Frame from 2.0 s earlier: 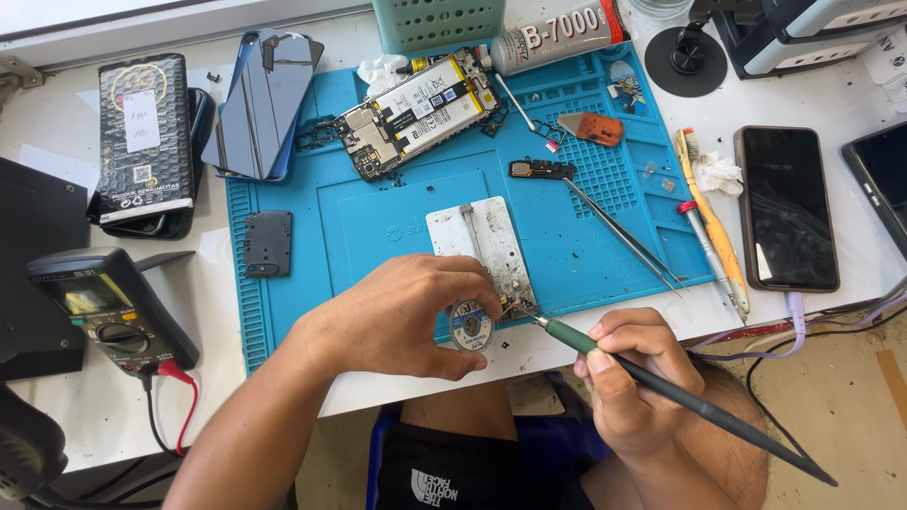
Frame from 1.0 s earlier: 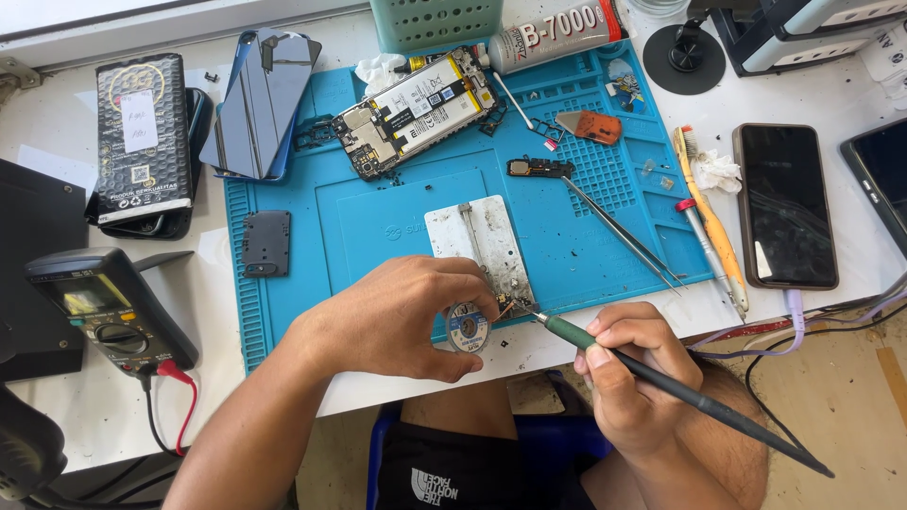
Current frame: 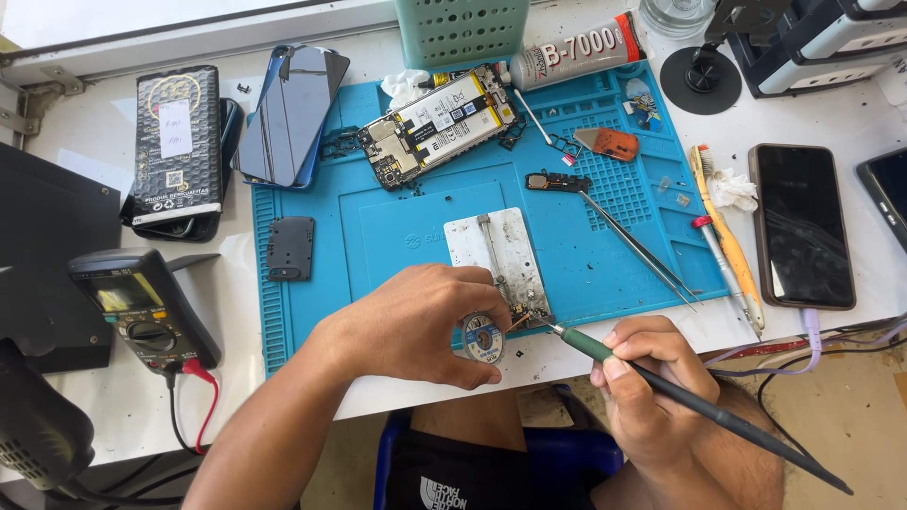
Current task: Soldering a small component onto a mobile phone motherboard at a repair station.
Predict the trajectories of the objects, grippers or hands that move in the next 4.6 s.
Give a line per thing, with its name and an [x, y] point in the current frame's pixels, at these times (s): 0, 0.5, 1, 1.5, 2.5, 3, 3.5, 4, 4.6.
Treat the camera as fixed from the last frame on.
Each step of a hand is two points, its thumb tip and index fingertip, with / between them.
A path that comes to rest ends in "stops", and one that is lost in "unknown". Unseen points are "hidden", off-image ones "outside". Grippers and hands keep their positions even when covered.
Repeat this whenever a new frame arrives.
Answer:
left hand: [494, 379]/[506, 335] [496, 384]/[508, 338] [501, 390]/[513, 344] [506, 395]/[517, 345] [505, 396]/[519, 348] [500, 379]/[512, 333] [501, 371]/[510, 326] [498, 378]/[511, 334] [499, 380]/[511, 335]

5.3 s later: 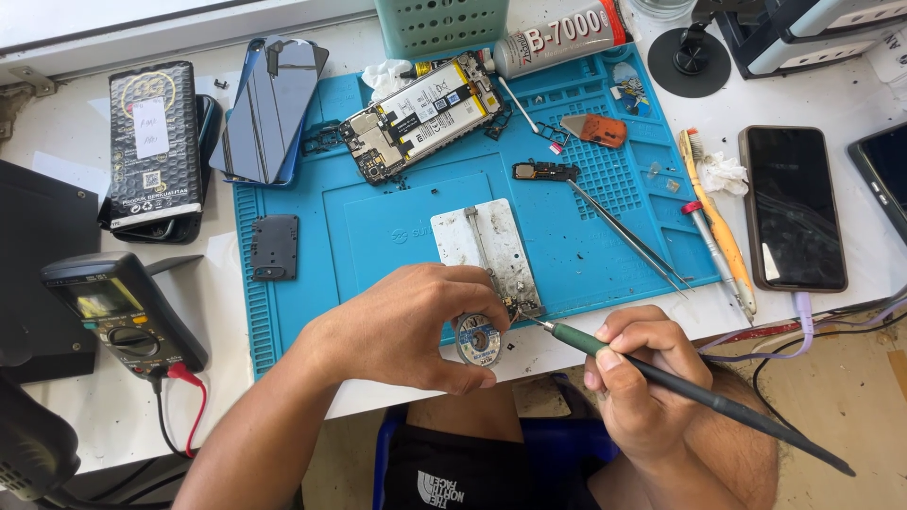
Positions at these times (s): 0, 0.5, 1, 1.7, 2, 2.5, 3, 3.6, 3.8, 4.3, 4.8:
green and black soldering iron: [656, 375] [675, 375] [654, 371] [653, 371] [653, 371] [653, 377] stops
right hand: [609, 350]/[617, 354] [633, 355]/[644, 354] [610, 349]/[621, 350] [608, 347]/[616, 351] [608, 345]/[616, 351] [606, 346]/[618, 355] stops

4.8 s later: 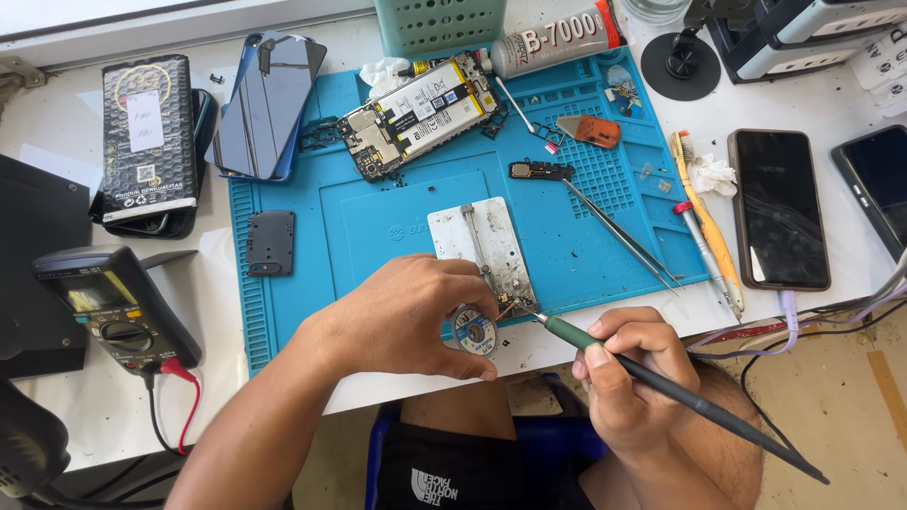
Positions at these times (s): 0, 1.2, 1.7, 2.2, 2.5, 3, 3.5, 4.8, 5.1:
green and black soldering iron: [642, 374] [641, 378] [640, 379] [641, 378] [642, 380] [642, 382] [642, 382] [670, 381] [654, 378]
right hand: [598, 348]/[612, 351] [595, 348]/[608, 354] [596, 350]/[607, 356] [596, 350]/[607, 356] [597, 352]/[608, 356] [596, 353]/[607, 358] [597, 354]/[608, 359] [625, 356]/[639, 359] [610, 353]/[626, 356]

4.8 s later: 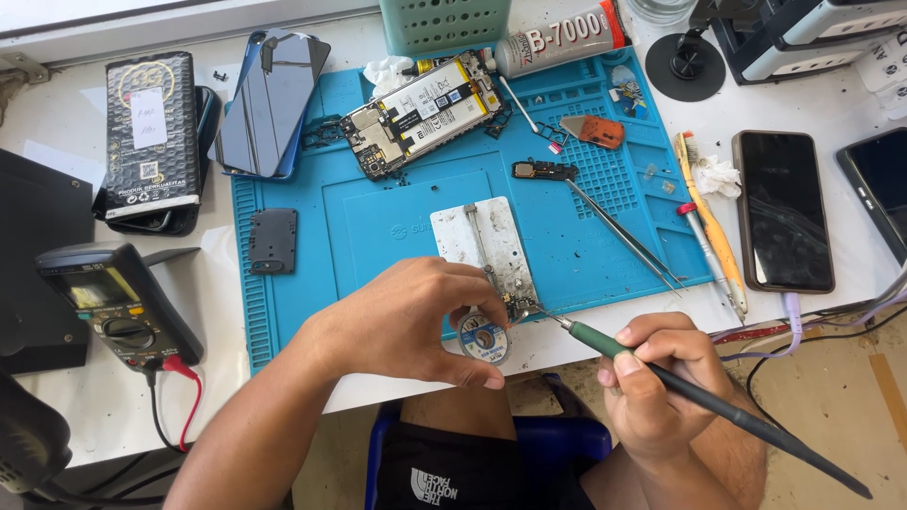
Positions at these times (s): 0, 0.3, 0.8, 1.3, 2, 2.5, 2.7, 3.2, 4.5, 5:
green and black soldering iron: [673, 382] [657, 379] [651, 373] [646, 374] [645, 377] [645, 377] [648, 379] [658, 379] [645, 380] [645, 381]
blue and white solder wick spool: [483, 337] [480, 330] [477, 326] stops
left hand: [502, 388]/[502, 336] [499, 376]/[499, 325] [493, 372]/[499, 323] [493, 367]/[497, 319] [484, 360]/[494, 321] [484, 361]/[495, 324] [479, 359]/[495, 327] [487, 356]/[496, 317] [489, 363]/[498, 319] [487, 365]/[497, 323]
right hand: [628, 357]/[642, 360] [613, 354]/[629, 357] [606, 347]/[619, 350] [600, 348]/[614, 351] [600, 349]/[614, 354] [601, 353]/[615, 356] [603, 352]/[616, 357] [616, 353]/[628, 356] [599, 350]/[612, 356] [601, 355]/[613, 358]

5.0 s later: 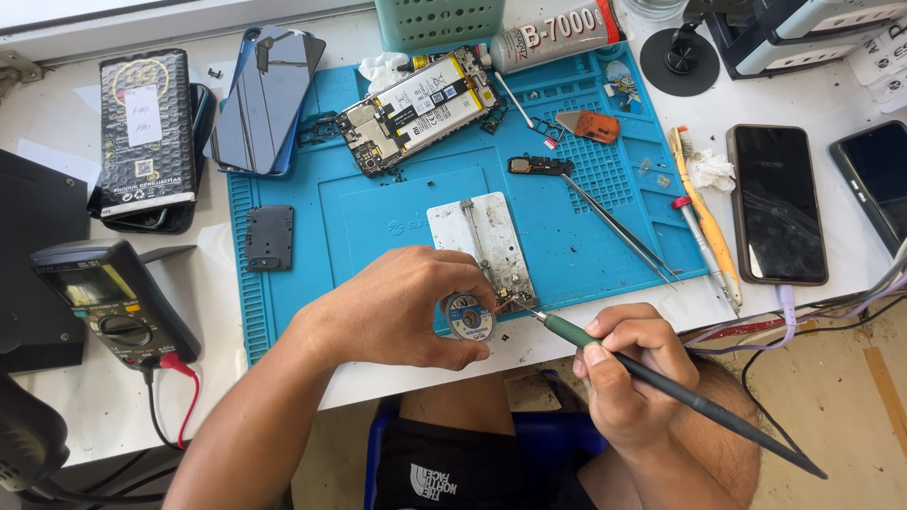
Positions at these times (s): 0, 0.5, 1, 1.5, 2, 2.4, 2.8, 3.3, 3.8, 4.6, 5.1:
green and black soldering iron: [641, 373] [642, 375] [638, 370] [639, 371] [640, 371] [639, 372] [641, 373] [644, 361] [646, 350] [635, 396] [638, 385]
blue and white solder wick spool: [471, 317] [470, 320] [472, 320] [477, 333] [479, 310] [482, 300] [486, 299] [478, 325] [479, 332] [491, 305] [487, 313]
left hand: [484, 358]/[493, 317] [484, 358]/[494, 319] [485, 359]/[495, 320] [492, 371]/[499, 330] [495, 350]/[503, 307] [498, 334]/[513, 280] [501, 332]/[513, 276] [487, 363]/[510, 313] [489, 371]/[511, 323] [505, 347]/[521, 295] [499, 351]/[515, 305]
right hand: [597, 347]/[609, 351] [599, 347]/[612, 350] [596, 343]/[609, 348] [596, 343]/[607, 349] [596, 343]/[607, 349] [596, 344]/[608, 350] [595, 343]/[609, 349] [602, 334]/[613, 343] [602, 326]/[617, 332] [581, 357]/[597, 357] [588, 349]/[601, 353]

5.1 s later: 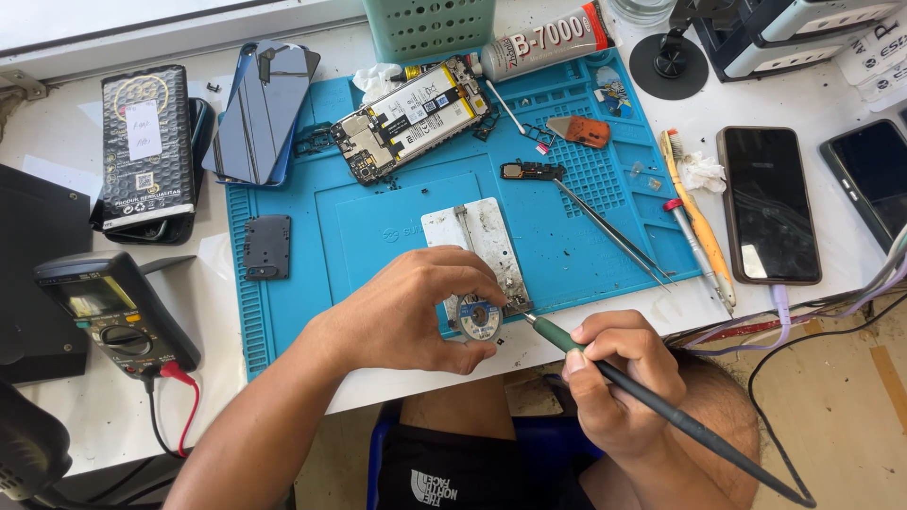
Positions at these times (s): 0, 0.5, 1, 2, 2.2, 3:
green and black soldering iron: [629, 385] [639, 353] [640, 342] [637, 362] [634, 361] [630, 371]
blue and white solder wick spool: [479, 317] [468, 332] [476, 325] [458, 268] [457, 266] [449, 264]
left hand: [491, 354]/[507, 309] [476, 368]/[491, 333] [482, 364]/[502, 323] [487, 301]/[482, 248] [485, 300]/[480, 246] [479, 297]/[471, 246]
right hand: [579, 351]/[592, 355] [593, 331]/[607, 337] [596, 325]/[610, 328] [597, 339]/[608, 345] [592, 338]/[605, 344] [589, 349]/[603, 351]

